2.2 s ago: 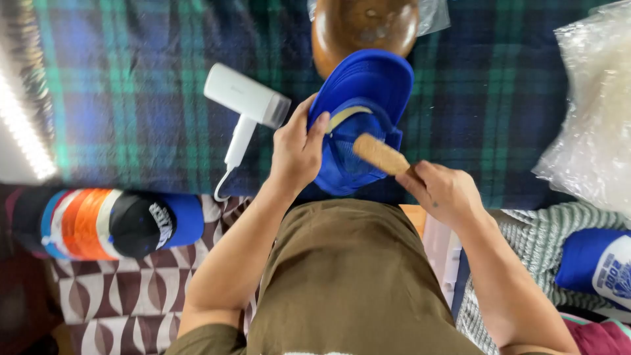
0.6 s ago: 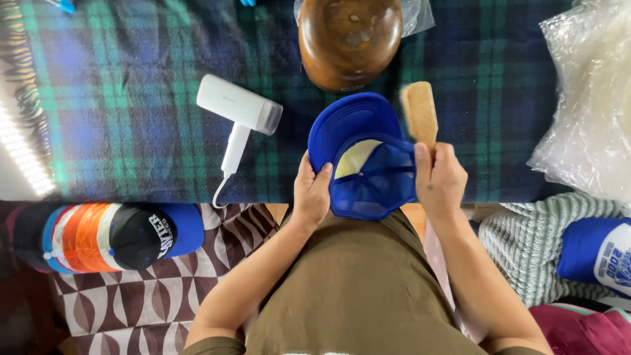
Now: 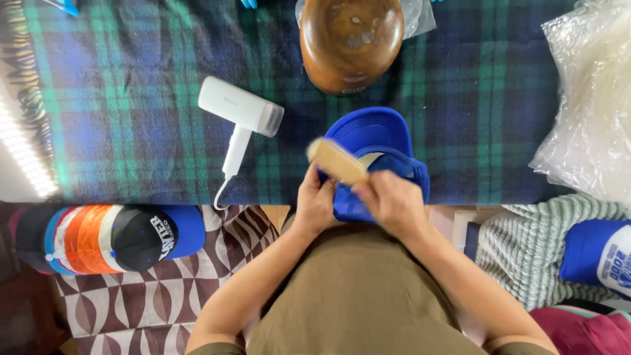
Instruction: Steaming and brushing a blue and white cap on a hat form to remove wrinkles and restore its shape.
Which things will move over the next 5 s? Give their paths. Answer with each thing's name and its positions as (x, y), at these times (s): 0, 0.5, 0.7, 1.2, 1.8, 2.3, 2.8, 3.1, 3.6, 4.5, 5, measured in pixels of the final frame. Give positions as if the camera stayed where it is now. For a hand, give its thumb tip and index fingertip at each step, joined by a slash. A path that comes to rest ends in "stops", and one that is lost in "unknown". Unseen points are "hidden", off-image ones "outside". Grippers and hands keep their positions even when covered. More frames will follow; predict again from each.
blue and white mesh cap: (375, 160) (355, 156) (362, 155) (372, 136) (377, 129) (355, 142) (354, 142) (339, 141) (361, 136) (360, 150) (346, 142)
wooden bristle brush: (342, 165) (429, 122) (422, 105) (410, 99) (355, 186) (376, 156) (386, 145) (380, 152) (355, 174) (349, 183) (395, 153)
left hand: (330, 177)/(327, 154) (316, 170)/(308, 147) (331, 170)/(319, 149) (318, 134)/(332, 133) (314, 147)/(323, 134) (302, 163)/(309, 151) (300, 154)/(307, 158) (292, 140)/(299, 149) (337, 112)/(330, 112) (336, 119)/(335, 117) (327, 118)/(320, 111)
right hand: (357, 184)/(371, 186) (426, 146)/(434, 156) (400, 140)/(427, 134) (411, 131)/(431, 133) (368, 209)/(379, 204) (388, 178)/(389, 178) (393, 172)/(402, 168) (392, 176)/(397, 173) (378, 195)/(374, 182) (366, 201)/(366, 190) (411, 181)/(424, 176)

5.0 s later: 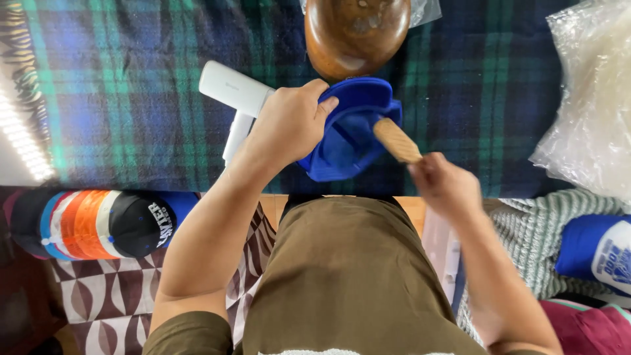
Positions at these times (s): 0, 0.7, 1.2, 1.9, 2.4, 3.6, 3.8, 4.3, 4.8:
blue and white mesh cap: (352, 128) (370, 115) (371, 112) (360, 100) (340, 102) (377, 124) (385, 128) (365, 123) (364, 135)
wooden bristle brush: (399, 143) (462, 53) (351, 168) (386, 143) (350, 193) (429, 42) (426, 43) (434, 114) (408, 111)
left hand: (334, 102)/(326, 96) (341, 104)/(342, 102) (344, 99)/(347, 89) (328, 103)/(327, 84) (302, 110)/(309, 112) (319, 153)/(308, 125) (333, 160)/(330, 144) (326, 155)/(329, 143) (327, 166)/(324, 149)
right hand: (415, 171)/(427, 167) (423, 91)/(443, 101) (368, 186)/(380, 181) (395, 164)/(408, 167) (375, 204)/(376, 203) (449, 98)/(471, 88) (444, 95)/(467, 88) (459, 153)/(460, 158) (418, 133)/(426, 134)

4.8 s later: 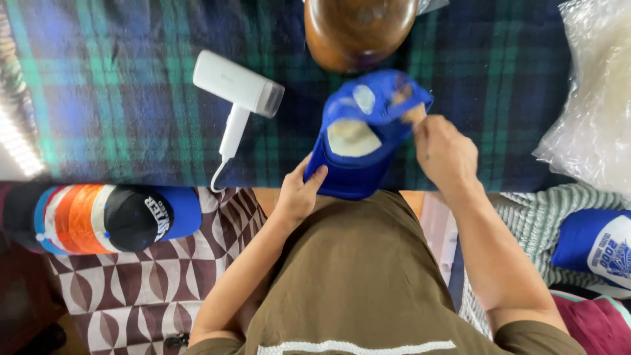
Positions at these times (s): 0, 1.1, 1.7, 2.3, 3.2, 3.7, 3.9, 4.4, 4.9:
blue and white mesh cap: (365, 132) (384, 139) (374, 145) (351, 152) (364, 110) (371, 39) (373, 69) (368, 116) (372, 83)
wooden bristle brush: (410, 106) (460, 111) (477, 110) (426, 77) (437, 120) stops
round wooden hat form: (360, 22) (360, 22) (360, 22) (360, 22) (360, 22) (362, 27) (363, 29) (365, 34) (366, 28)
left hand: (326, 164)/(323, 146) (379, 214)/(379, 169) (318, 129)/(334, 112) (304, 142)/(304, 146) (302, 91)/(311, 104) (320, 12)/(323, 2) (317, 42)/(321, 30) (313, 112)/(320, 101) (302, 53)/(312, 29)
right hand: (420, 129)/(428, 130) (399, 150)/(426, 155) (417, 164)/(430, 155) (428, 107)/(445, 116) (428, 79)/(417, 83) (404, 14)/(399, 10) (407, 49)/(403, 40) (406, 108)/(409, 85) (431, 23)/(432, 12)

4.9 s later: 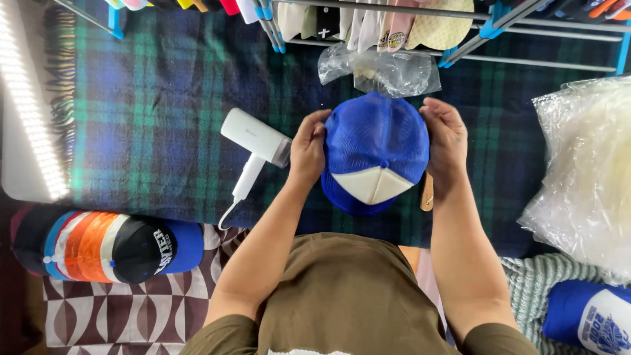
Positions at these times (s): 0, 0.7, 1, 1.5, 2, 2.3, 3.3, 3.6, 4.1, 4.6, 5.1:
blue and white mesh cap: (375, 155) (373, 157) (373, 159) (370, 158) (366, 158) (362, 159) (361, 164) stops
wooden bristle brush: (428, 189) (428, 189) (428, 189) (428, 189) (428, 189) (428, 189) (428, 189) (428, 189) (428, 189) (437, 145) (370, 109)
left hand: (318, 124)/(328, 108) (335, 119)/(335, 114) (334, 121)/(330, 121) (326, 123)/(338, 110) (321, 121)/(330, 108) (319, 121)/(325, 107) (335, 119)/(340, 100) (350, 114)/(360, 107) (309, 165)/(311, 156) (340, 183)/(314, 149) (346, 179)/(322, 144)
right hand: (423, 114)/(424, 106) (405, 120)/(405, 108) (401, 128)/(402, 114) (411, 113)/(394, 106) (423, 132)/(417, 124) (414, 129)/(405, 115) (409, 133)/(405, 109) (399, 121)/(382, 110) (421, 146)/(403, 127) (441, 184)/(451, 173) (399, 130)/(402, 129)

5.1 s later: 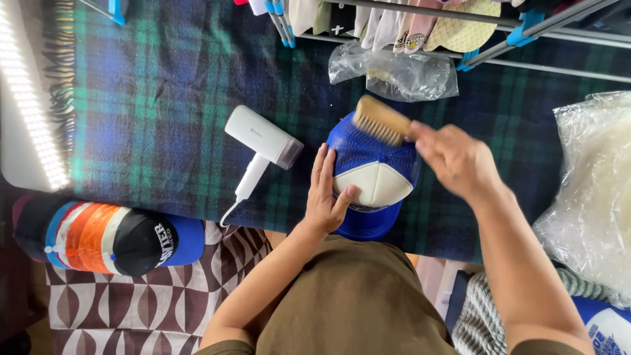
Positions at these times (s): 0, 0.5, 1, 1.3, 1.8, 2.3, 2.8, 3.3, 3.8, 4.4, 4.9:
wooden bristle brush: (386, 122) (394, 159) (447, 124) (421, 130) (428, 186) (419, 120) (425, 190) (427, 185) (404, 140) (393, 149) (354, 146)
left hand: (355, 189)/(332, 150) (329, 128)/(334, 110) (344, 112)/(356, 110) (342, 114)/(355, 111) (344, 114)/(356, 112) (343, 115)/(354, 112) (347, 114)/(358, 113) (391, 224)/(387, 186) (383, 152)/(383, 122) (367, 157)/(370, 130) (338, 165)/(329, 138)
right hand: (414, 142)/(418, 139) (430, 189)/(422, 175) (454, 154)/(457, 142) (437, 165)/(436, 146) (424, 218)/(430, 200) (435, 152)/(433, 135) (421, 221)/(426, 204) (405, 224)/(430, 212) (403, 193)/(415, 175) (406, 182)/(423, 161) (404, 178)/(414, 152)

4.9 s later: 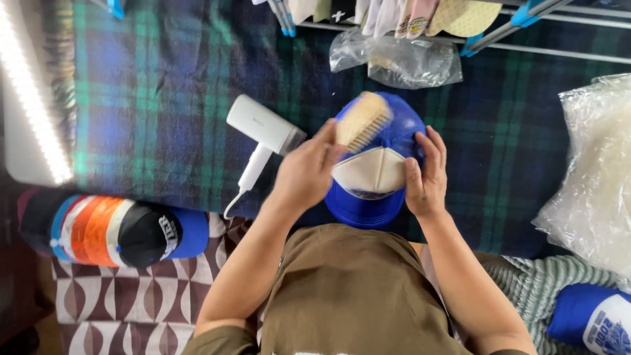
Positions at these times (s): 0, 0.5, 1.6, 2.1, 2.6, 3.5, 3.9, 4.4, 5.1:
blue and white mesh cap: (375, 159) (375, 160) (378, 158) (377, 159) (377, 158) (376, 162) (378, 159) (387, 153) (377, 156)
wooden bristle brush: (359, 126) (313, 142) (318, 154) (369, 154) (302, 151) (397, 140) (342, 99) (340, 144) (438, 133)
left hand: (343, 148)/(333, 121) (303, 161)/(302, 147) (312, 169)/(310, 158) (354, 177)/(347, 147) (299, 167)/(289, 152) (374, 156)/(375, 125) (339, 94)/(327, 103) (345, 170)/(332, 155) (334, 181)/(337, 172)
right hand: (409, 161)/(419, 135) (413, 160)/(421, 133) (412, 160)/(420, 133) (412, 160)/(420, 133) (413, 160)/(421, 134) (418, 157)/(428, 131) (429, 156)/(436, 133) (345, 200)/(356, 172) (449, 152)/(447, 146)

